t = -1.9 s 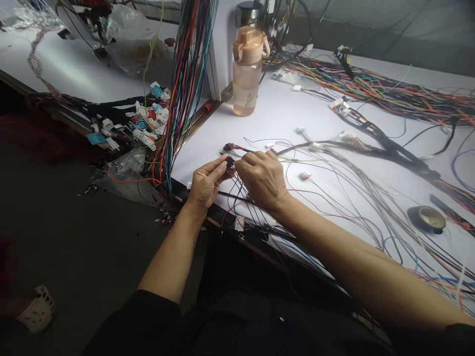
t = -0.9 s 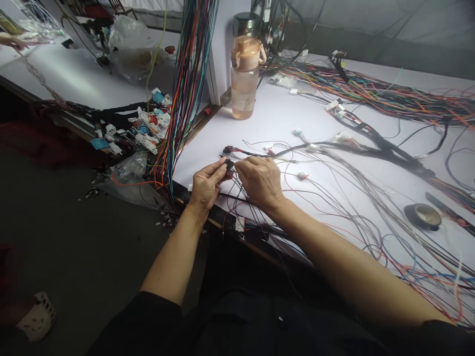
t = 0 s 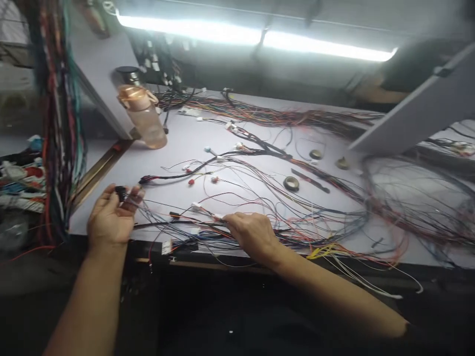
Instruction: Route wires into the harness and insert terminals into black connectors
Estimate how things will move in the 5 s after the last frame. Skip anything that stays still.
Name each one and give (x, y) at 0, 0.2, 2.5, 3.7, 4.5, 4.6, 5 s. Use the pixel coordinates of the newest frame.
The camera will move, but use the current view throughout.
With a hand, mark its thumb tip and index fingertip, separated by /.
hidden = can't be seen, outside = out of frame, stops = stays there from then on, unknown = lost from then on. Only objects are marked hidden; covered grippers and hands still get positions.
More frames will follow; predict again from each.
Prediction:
black connector with attached wires: (121, 193) (118, 195) (111, 210) hidden (128, 209) stops
thin black wire: (189, 210) (223, 206) (242, 179) (243, 193) stops
left hand: (120, 192)/(116, 188) (117, 196)/(112, 190) (120, 204)/(113, 206) (243, 231)/(255, 213) (231, 238)/(241, 225) (232, 241)/(242, 227) (225, 261)/(239, 249)
right hand: (228, 223)/(225, 223) (269, 213)/(265, 215) (319, 153)/(314, 149) (405, 246)/(393, 241) (321, 264)/(313, 255) (319, 263)/(311, 256) (315, 264)/(310, 259)

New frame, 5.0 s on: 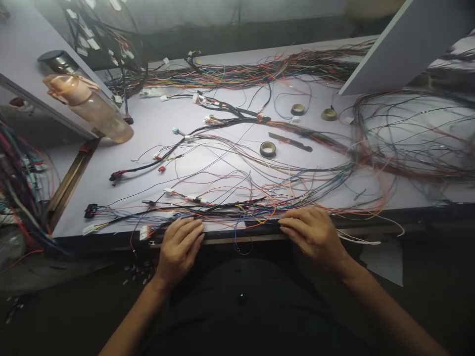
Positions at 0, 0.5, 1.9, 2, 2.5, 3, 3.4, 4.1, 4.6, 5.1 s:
long yellow wire: hidden hidden hidden hidden hidden (300, 214) (323, 206) (287, 191) (243, 180) (222, 174)
left hand: (198, 238)/(206, 226) (241, 207)/(242, 184) (241, 208)/(245, 189) (246, 203)/(248, 185) (304, 222)/(307, 199) (278, 233)/(282, 218) (269, 219)/(268, 219) (293, 199)/(290, 205) (228, 177)/(230, 177) (214, 178)/(216, 181)
right hand: (284, 226)/(280, 223) (270, 227)/(265, 212) (420, 208)/(394, 206) (434, 213)/(410, 215) (371, 216)/(361, 217) (319, 206)/(319, 204) (349, 204)/(340, 205) (300, 183)/(287, 160) (279, 172)/(272, 151) (253, 203)/(249, 190)

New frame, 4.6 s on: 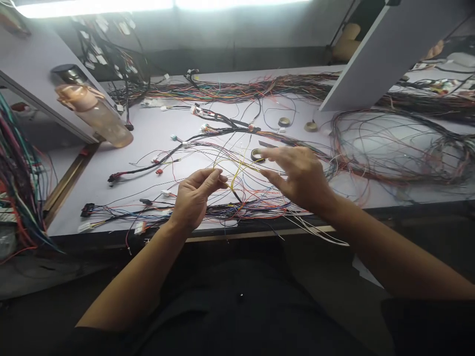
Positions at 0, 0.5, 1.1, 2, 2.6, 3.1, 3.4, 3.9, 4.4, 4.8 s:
long yellow wire: (233, 178) (215, 172) (282, 133) (253, 183) (322, 193) (290, 230) (279, 223) (265, 206) (252, 215) (236, 208)
left hand: (220, 174)/(222, 175) (208, 175)/(210, 178) (279, 179)/(278, 172) (210, 235)/(212, 220) (227, 217)/(233, 206) (233, 225)/(232, 213) (235, 219)/(231, 221) (238, 220)/(233, 218) (238, 207)/(231, 214) (228, 211)/(235, 210)
right hand: (264, 171)/(258, 153) (242, 199)/(240, 188) outside/(286, 8) (251, 182)/(247, 178) (329, 201)/(329, 211) (304, 230)/(299, 234) (290, 240)/(289, 238) (268, 225)/(265, 224) (259, 228)/(255, 226) (236, 216)/(237, 220)

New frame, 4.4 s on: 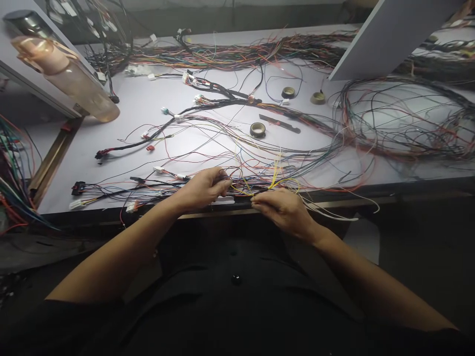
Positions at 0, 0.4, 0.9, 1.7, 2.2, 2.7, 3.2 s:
long yellow wire: (249, 191) (233, 185) (260, 222) (229, 194) (230, 194) (169, 143) (55, 117)
left hand: (234, 183)/(227, 190) (223, 186)/(231, 186) (216, 186)/(231, 185) (209, 203)/(225, 203) (208, 179)/(213, 185) (148, 117)/(170, 137) (14, 84)/(96, 114)
right hand: (256, 204)/(252, 201) (232, 193)/(234, 197) (228, 185)/(235, 191) (219, 193)/(210, 184) (225, 191)/(225, 191) (227, 195)/(224, 192) (179, 170)/(184, 170)

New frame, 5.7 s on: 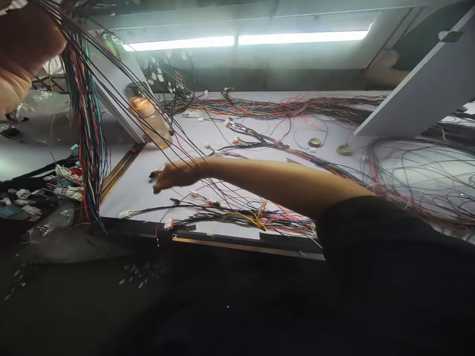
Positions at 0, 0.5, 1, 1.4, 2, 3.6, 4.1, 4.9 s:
black connector with attached wires: hidden (105, 108) (137, 124) (152, 122) (176, 137) hidden (76, 194) (48, 197)
long yellow wire: (249, 217) (153, 163) (187, 149) (206, 148) (214, 157) (211, 220) stops
right hand: (157, 195)/(162, 199) (118, 168)/(138, 175) (142, 174)/(160, 179) (158, 173)/(175, 180) (156, 188)/(183, 188) (252, 243)/(247, 242) (228, 218)/(227, 223) (145, 205)/(145, 207)

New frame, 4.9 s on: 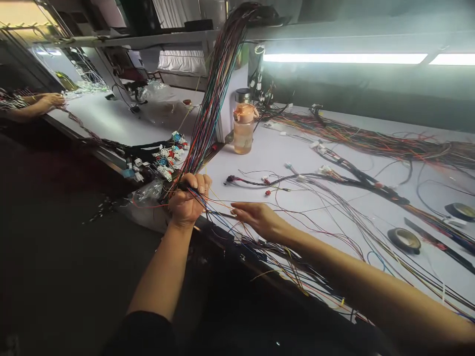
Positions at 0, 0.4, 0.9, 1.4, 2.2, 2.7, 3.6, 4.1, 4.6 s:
black connector with attached wires: (183, 185) (195, 175) (195, 172) (195, 169) (186, 172) (191, 173) (163, 195) (165, 197) (164, 199)
long yellow wire: (286, 252) (286, 252) (286, 252) (286, 252) (286, 252) (267, 230) (306, 153) (230, 148) (207, 173)
left hand: (193, 192)/(193, 189) (203, 178)/(203, 175) (201, 172)/(201, 169) (204, 169)/(201, 165) (199, 173)/(194, 168) (207, 174)/(200, 167) (159, 184)/(166, 185) (157, 190)/(173, 177) (165, 191)/(178, 182)
right hand: (236, 213)/(229, 211) (252, 211)/(251, 217) (262, 207)/(262, 217) (261, 226)/(265, 232) (273, 207)/(267, 219) (232, 211)/(235, 217) (311, 107)/(306, 121) (226, 146)/(224, 160) (209, 184)/(214, 197)

